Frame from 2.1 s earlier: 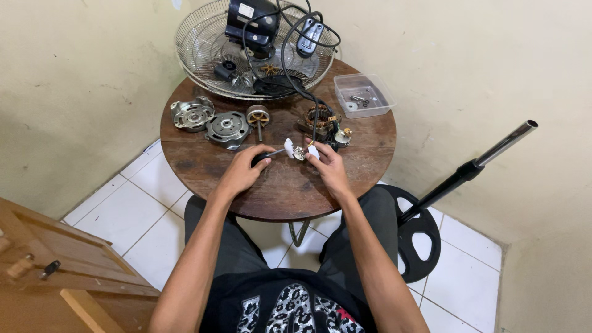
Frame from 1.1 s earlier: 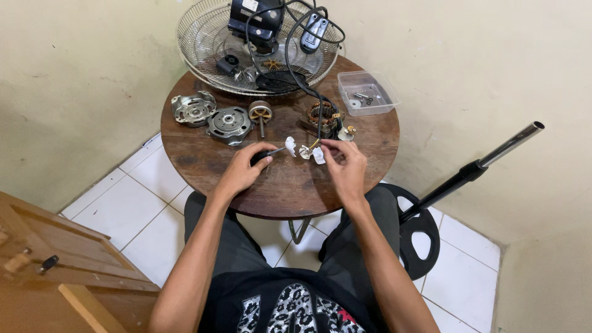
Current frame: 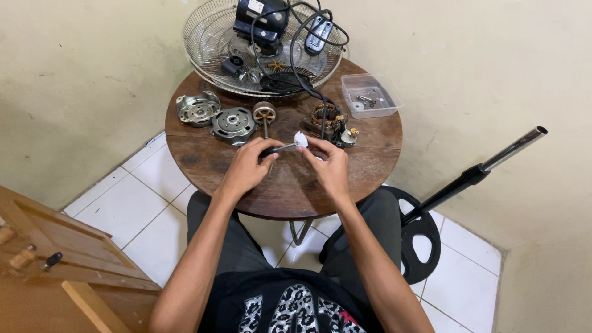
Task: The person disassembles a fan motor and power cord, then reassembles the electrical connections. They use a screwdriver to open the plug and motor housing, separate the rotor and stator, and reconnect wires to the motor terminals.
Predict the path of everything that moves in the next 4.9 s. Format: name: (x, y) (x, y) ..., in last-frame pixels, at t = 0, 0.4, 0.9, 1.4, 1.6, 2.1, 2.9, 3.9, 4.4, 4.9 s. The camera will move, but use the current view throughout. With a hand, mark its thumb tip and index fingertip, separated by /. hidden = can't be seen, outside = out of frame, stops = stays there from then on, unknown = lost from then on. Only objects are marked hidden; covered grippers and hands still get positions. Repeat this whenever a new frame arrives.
black-handled screwdriver: (275, 150) (274, 147) (281, 134) (287, 143) (288, 155) (281, 140) (254, 142) (254, 143) (247, 140) (245, 141)
white plug cover half with screw hole: (301, 140) (304, 139) (302, 134) (305, 136) (308, 139) (308, 127) (274, 145) (270, 140) (265, 138) (264, 137)
left hand: (277, 156)/(282, 144) (276, 152)/(279, 143) (295, 136)/(295, 125) (292, 148)/(298, 133) (297, 149)/(306, 137) (297, 133)/(302, 119) (264, 142)/(262, 142) (266, 143)/(263, 148) (262, 137)/(263, 147) (261, 137)/(262, 145)
right hand: (301, 149)/(304, 136) (305, 147)/(306, 135) (306, 142)/(303, 130) (321, 124)/(294, 113) (323, 127)/(296, 111) (324, 129)/(303, 120) (295, 132)/(289, 133) (285, 128)/(284, 122) (272, 135)/(274, 122) (272, 138)/(266, 128)

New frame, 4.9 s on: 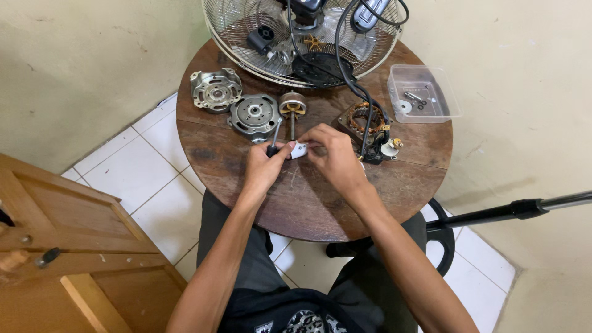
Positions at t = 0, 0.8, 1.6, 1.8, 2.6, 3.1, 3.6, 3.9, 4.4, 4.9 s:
black-handled screwdriver: (274, 144) (274, 145) (268, 142) (271, 142) (233, 95) (236, 97) (258, 97) (329, 153) (337, 151) (337, 151)
white plug cover half with screw hole: (299, 150) (297, 151) (294, 148) (295, 149) (259, 106) (263, 105) stops
plain white plug cover half: (361, 171) (361, 171) (361, 171) (361, 171) (361, 171) (361, 171) (360, 168) (369, 165) (422, 107) (413, 95)
left hand: (293, 144)/(292, 151) (291, 144)/(292, 154) (286, 141)/(285, 153) (290, 141)/(289, 152) (250, 96)/(244, 110) (254, 99)/(244, 108) (275, 107)/(266, 99) (346, 163)/(342, 148) (354, 165)/(351, 150) (355, 170)/(351, 151)
right hand: (308, 152)/(303, 139) (303, 151)/(302, 143) (303, 149)/(301, 137) (302, 147)/(302, 137) (305, 141)/(301, 130) (356, 140)/(355, 129) (359, 181)/(376, 158) (362, 172)/(373, 158) (425, 109)/(429, 107) (420, 103)/(424, 95)

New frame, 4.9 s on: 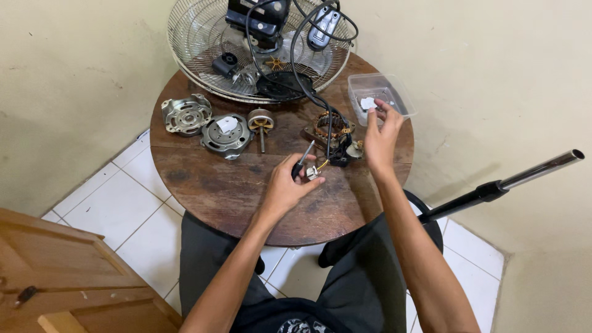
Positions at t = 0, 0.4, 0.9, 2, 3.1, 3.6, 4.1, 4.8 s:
black-handled screwdriver: (301, 163) (297, 163) (296, 166) (299, 171) (300, 173) stops
left hand: (320, 179)/(314, 161) (312, 170)/(310, 166) (308, 171)/(312, 166) (312, 177)/(310, 172) (313, 181)/(313, 177) (314, 180)/(312, 176) (317, 192)/(316, 177) (319, 189)/(314, 173)
right hand: (372, 111)/(376, 104) (337, 164)/(339, 159) (313, 181)/(318, 163) (316, 182)/(322, 166) stops

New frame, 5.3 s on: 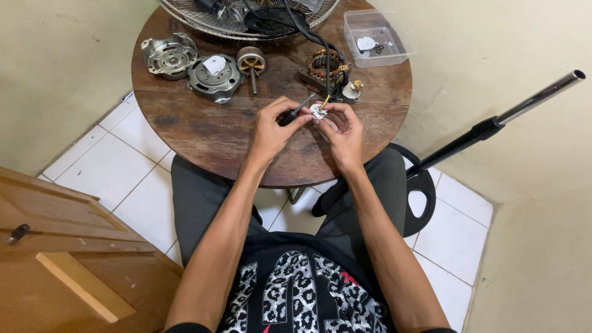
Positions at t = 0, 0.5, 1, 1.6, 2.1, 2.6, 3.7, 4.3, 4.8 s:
left hand: (310, 120)/(309, 110) (312, 123)/(309, 105) (314, 123)/(310, 110) (309, 114)/(305, 109) (306, 116)/(306, 113) (295, 109)/(303, 109) (310, 119)/(307, 112) (308, 116)/(305, 109) (307, 112)/(302, 108)
right hand: (318, 120)/(324, 108) (319, 122)/(322, 112) (321, 114)/(315, 104) (314, 120)/(314, 108) (312, 123)/(313, 110) (314, 121)/(315, 107) (322, 109)/(317, 110) stops

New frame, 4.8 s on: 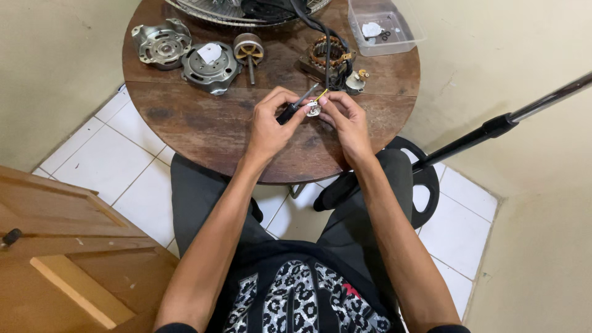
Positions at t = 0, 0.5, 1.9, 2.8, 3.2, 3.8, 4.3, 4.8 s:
black-handled screwdriver: (295, 106) (289, 97) (292, 94) (273, 102) (284, 97) (284, 94) (276, 93) (281, 77)
plug body on black power cord: (313, 108) (310, 98) (306, 99) (304, 100) (303, 101) (307, 99) (309, 102) (323, 102)
left hand: (307, 108)/(302, 104) (304, 96)/(301, 92) (303, 97)/(300, 87) (281, 104)/(290, 92) (300, 103)/(293, 92) (298, 95)/(295, 94) (294, 96)/(293, 95) (300, 80)/(298, 79)
right hand: (325, 101)/(320, 100) (324, 95)/(321, 92) (313, 101)/(308, 89) (311, 98)/(303, 93) (309, 101)/(304, 92) (302, 110)/(307, 86) (306, 110)/(307, 88) (326, 109)/(336, 85)

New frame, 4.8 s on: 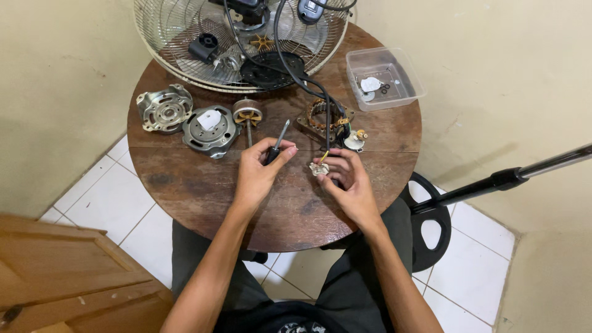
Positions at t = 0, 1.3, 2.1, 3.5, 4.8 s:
black-handled screwdriver: (276, 148) (386, 72) (328, 115) (269, 161) (275, 161)
plug body on black power cord: (319, 169) (375, 137) (347, 146) (310, 161) (313, 162)
left hand: (295, 151)/(294, 148) (382, 81)/(388, 76) (334, 126)/(337, 97) (269, 162)/(248, 150) (276, 161)/(254, 154)
right hand: (322, 177)/(332, 152) (377, 140)/(378, 126) (354, 152)/(348, 133) (314, 167)/(312, 148) (318, 170)/(316, 149)

